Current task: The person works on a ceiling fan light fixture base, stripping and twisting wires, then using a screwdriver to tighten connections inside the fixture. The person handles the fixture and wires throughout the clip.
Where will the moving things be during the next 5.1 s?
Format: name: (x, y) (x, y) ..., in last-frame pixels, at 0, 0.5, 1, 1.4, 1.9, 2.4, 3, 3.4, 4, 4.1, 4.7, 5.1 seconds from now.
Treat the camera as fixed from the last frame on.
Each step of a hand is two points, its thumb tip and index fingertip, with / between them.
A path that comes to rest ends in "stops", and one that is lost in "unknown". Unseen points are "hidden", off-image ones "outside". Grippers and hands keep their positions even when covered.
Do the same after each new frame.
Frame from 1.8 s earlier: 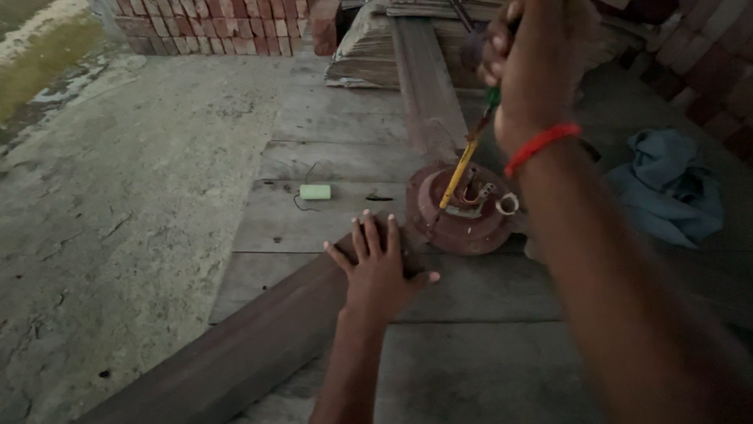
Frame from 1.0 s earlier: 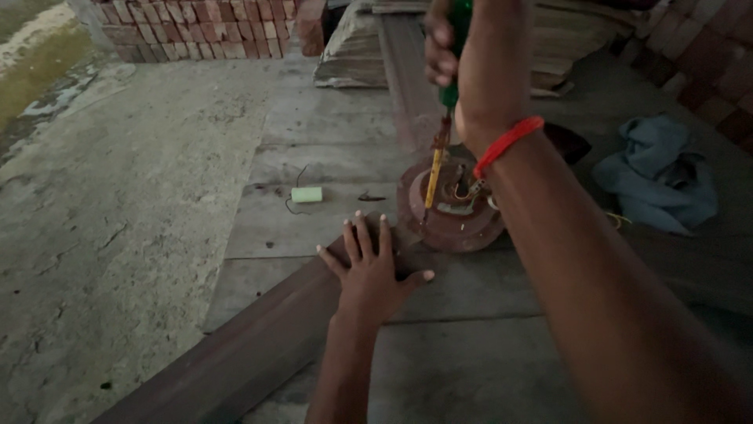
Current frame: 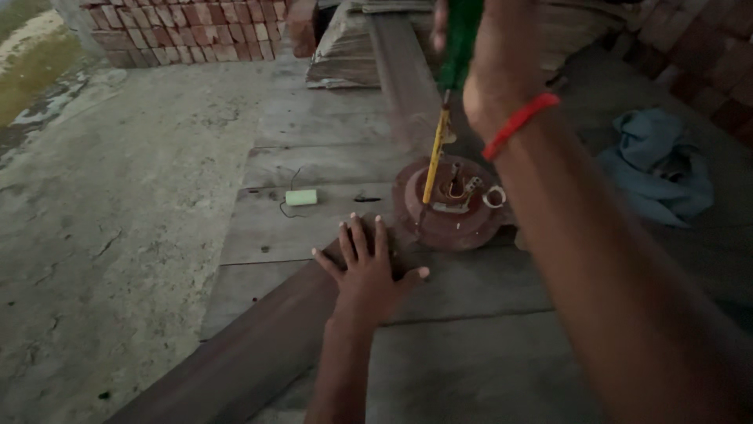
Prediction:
green-handled screwdriver with yellow shaft: (446, 106) (459, 114) (443, 112) (435, 115) (429, 108) (415, 109) (437, 98) (457, 100) (444, 101) (447, 105) stops
left hand: (427, 270)/(374, 219) (404, 272)/(373, 219) (367, 258)/(357, 208) (372, 257)/(359, 213) (372, 258)/(354, 213) (376, 256)/(354, 210) (375, 254)/(355, 209) (393, 260)/(362, 214) stops
right hand: outside outside/(476, 3) outside/(453, 18) outside outside outside outside outside outside outside outside/(458, 8) outside/(457, 7)

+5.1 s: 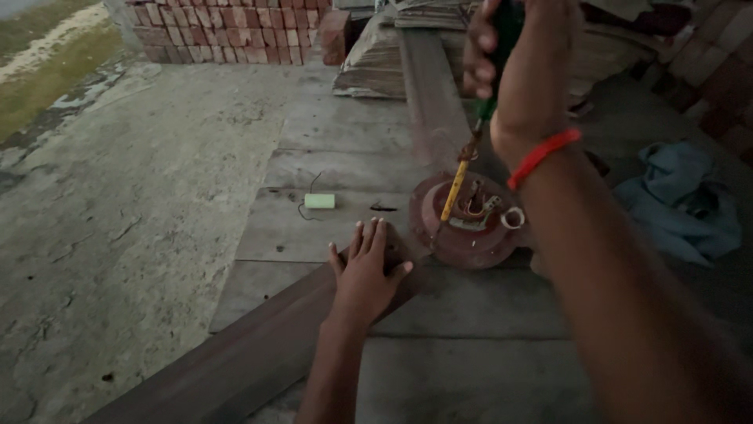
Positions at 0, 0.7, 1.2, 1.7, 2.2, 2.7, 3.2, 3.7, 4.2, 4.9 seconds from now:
green-handled screwdriver with yellow shaft: (480, 127) (497, 130) (490, 135) (487, 122) (475, 135) (466, 128) (481, 126) (473, 125) (476, 125) (488, 116)
left hand: (410, 265)/(379, 220) (406, 265)/(378, 219) (411, 255)/(397, 212) (427, 258)/(434, 231) (423, 255)/(431, 237) (424, 253)/(436, 234) (425, 251)/(435, 238) (429, 255)/(433, 240) (429, 254)/(433, 242) (421, 252)/(431, 237)
right hand: outside/(499, 30) outside/(536, 51) (551, 8)/(519, 54) outside/(511, 30) outside/(500, 42) outside/(470, 38) outside/(515, 33) outside/(483, 45) outside/(496, 45) outside/(522, 6)

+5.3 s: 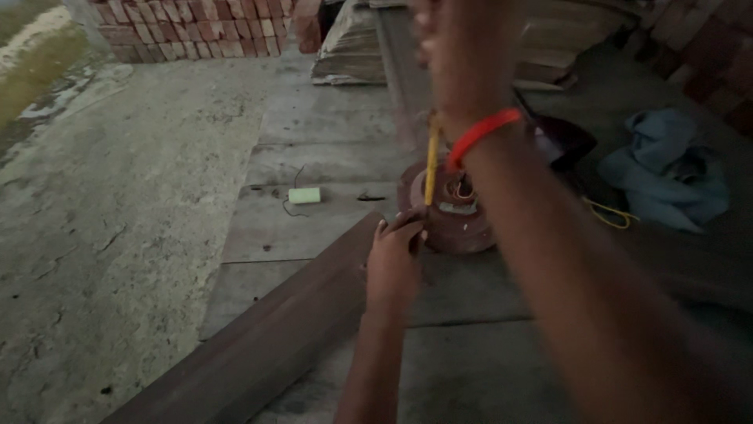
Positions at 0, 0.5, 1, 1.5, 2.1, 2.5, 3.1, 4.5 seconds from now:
green-handled screwdriver with yellow shaft: (435, 124) (447, 111) (454, 106) (455, 106) (450, 172) (453, 140) (445, 144) (484, 134)
right hand: outside/(431, 3) outside/(458, 2) outside/(471, 28) outside/(456, 12) outside/(446, 23) outside outside outside/(498, 45)

